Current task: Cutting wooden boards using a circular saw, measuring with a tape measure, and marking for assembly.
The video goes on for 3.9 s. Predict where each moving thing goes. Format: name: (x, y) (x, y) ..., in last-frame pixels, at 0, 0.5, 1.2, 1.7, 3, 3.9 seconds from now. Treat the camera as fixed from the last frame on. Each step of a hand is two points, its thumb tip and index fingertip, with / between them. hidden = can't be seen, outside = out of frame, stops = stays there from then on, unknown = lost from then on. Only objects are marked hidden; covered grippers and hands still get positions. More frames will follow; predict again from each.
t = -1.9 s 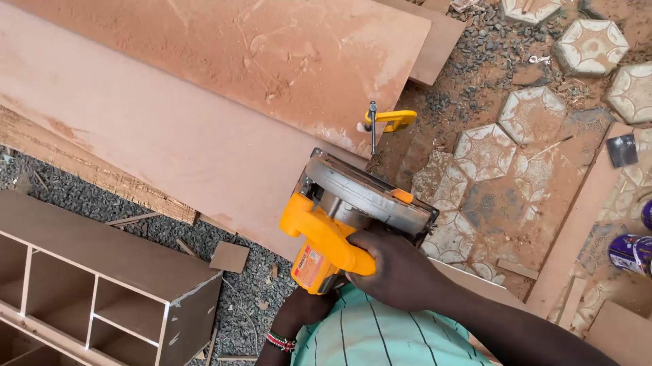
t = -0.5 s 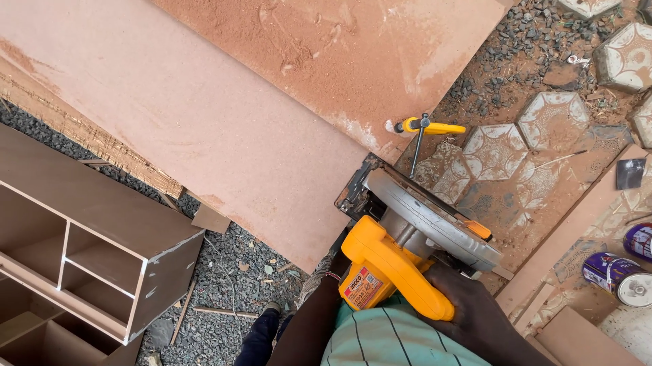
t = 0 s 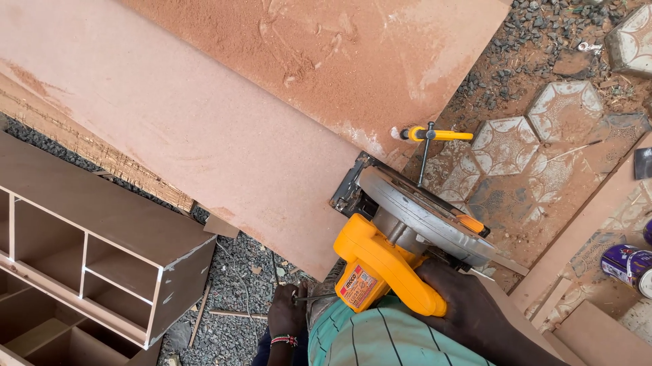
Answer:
yellow circular saw: (402, 239) (383, 227) (322, 192) (268, 153) (239, 104) (290, 123)
left hand: (304, 284)/(300, 296) (281, 267)/(269, 263) (283, 263)/(239, 227) (293, 243)/(243, 224) (195, 223)/(198, 218) (144, 178)/(160, 182)
right hand: (410, 307)/(413, 285) (385, 300)/(389, 273) (323, 251)/(320, 228) (258, 194)/(263, 189) (185, 146)/(181, 114) (329, 240)/(331, 274)

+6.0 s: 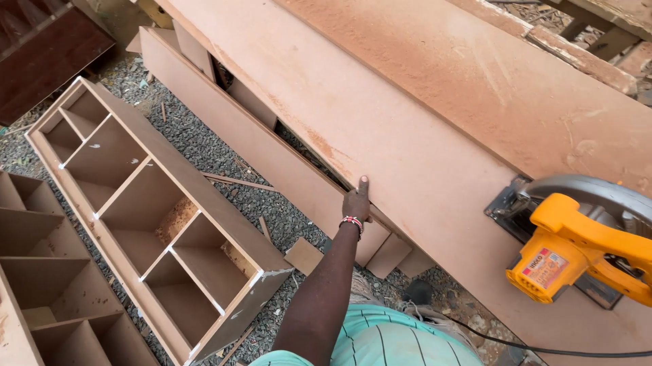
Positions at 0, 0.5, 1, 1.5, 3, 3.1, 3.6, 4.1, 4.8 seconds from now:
yellow circular saw: (581, 239) (584, 245) (597, 251) (638, 293) (470, 162) (458, 157) (393, 109) (344, 66) (290, 22)
long MDF board: (392, 153) (370, 160) (361, 123) stops
left hand: (367, 178)/(370, 199) (461, 312)/(460, 291) (501, 344)/(497, 335) (393, 249)/(392, 263) (414, 237)/(407, 246) (394, 226)/(390, 235) (367, 195)/(364, 210) (384, 193)/(366, 210) (274, 136)/(286, 154)

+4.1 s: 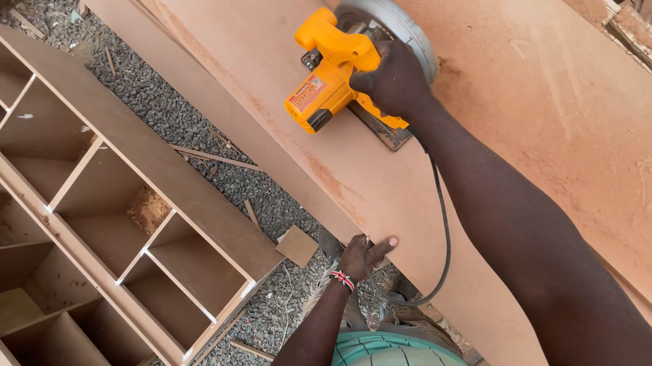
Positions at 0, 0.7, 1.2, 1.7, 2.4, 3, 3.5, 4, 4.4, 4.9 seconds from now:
yellow circular saw: (354, 66) outside outside outside outside outside outside outside outside outside
left hand: (397, 242)/(374, 255) (258, 150)/(274, 170) (202, 91)/(209, 104) outside outside/(153, 1) outside/(153, 2) outside outside outside outside
right hand: (354, 80)/(357, 76) outside outside outside outside outside outside outside outside outside

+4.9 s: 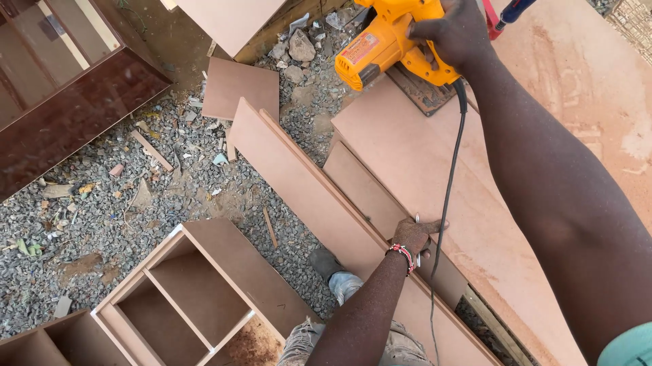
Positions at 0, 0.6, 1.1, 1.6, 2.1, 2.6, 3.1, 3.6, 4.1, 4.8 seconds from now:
yellow circular saw: (402, 39) (444, 48) (645, 169) outside (648, 196) stops
long MDF board: (464, 224) (485, 225) (508, 253) (497, 257) (530, 280) (527, 289) (539, 314) (491, 327) (422, 359) (360, 323)
thin white pen: (418, 239) (419, 218) (414, 221) (400, 222) (390, 248) (405, 275) (447, 328) (378, 320) (305, 312) (330, 338)
left hand: (447, 223)/(443, 223) (445, 221)/(441, 226) (442, 221)/(428, 226) (430, 222)/(407, 238) (424, 221)/(406, 226) (429, 232)/(422, 244) (491, 288)/(466, 291) unknown
right hand: (413, 24)/(418, 11) (465, 44)/(475, 37) outside (643, 247)/outside outside outside outside outside outside outside

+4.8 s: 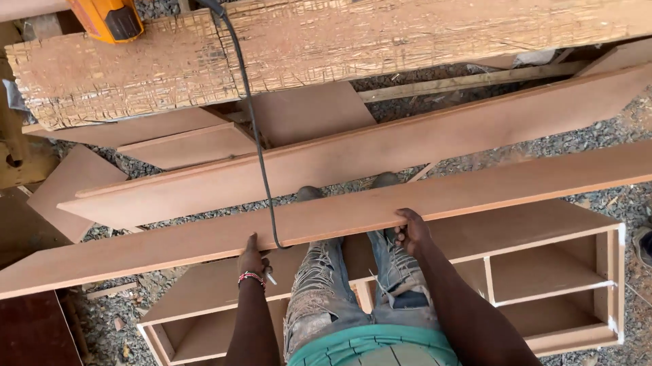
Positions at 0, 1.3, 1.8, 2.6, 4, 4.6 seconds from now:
yellow circular saw: (110, 15) (110, 15) (110, 15) (110, 15) outside outside
long MDF board: (331, 217) (332, 170) stops
thin white pen: (270, 277) (286, 267) hidden hidden hidden hidden
left hand: (254, 232)/(260, 245) (297, 249)/(293, 230) (301, 229)/(310, 209) (417, 192)/(414, 184) outside (501, 75)/(483, 20)
right hand: (396, 209)/(401, 223) (365, 203)/(363, 207) (400, 245)/(396, 236) (372, 219)/(384, 236) (459, 218)/(447, 212) (575, 204)/(558, 189)

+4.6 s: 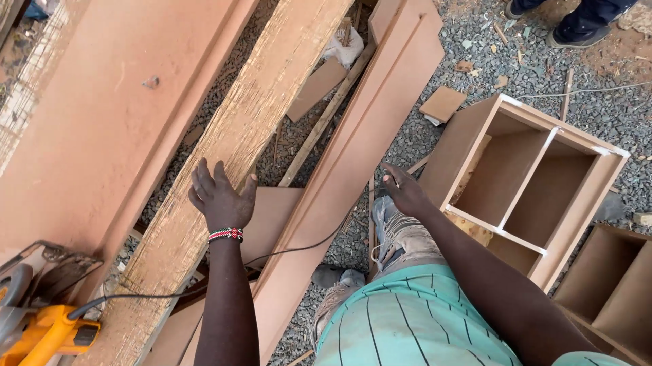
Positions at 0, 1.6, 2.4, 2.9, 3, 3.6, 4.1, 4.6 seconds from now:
left hand: (254, 176)/(221, 164) outside outside outside outside outside outside outside
right hand: (385, 172)/(382, 162) outside outside outside outside outside outside outside

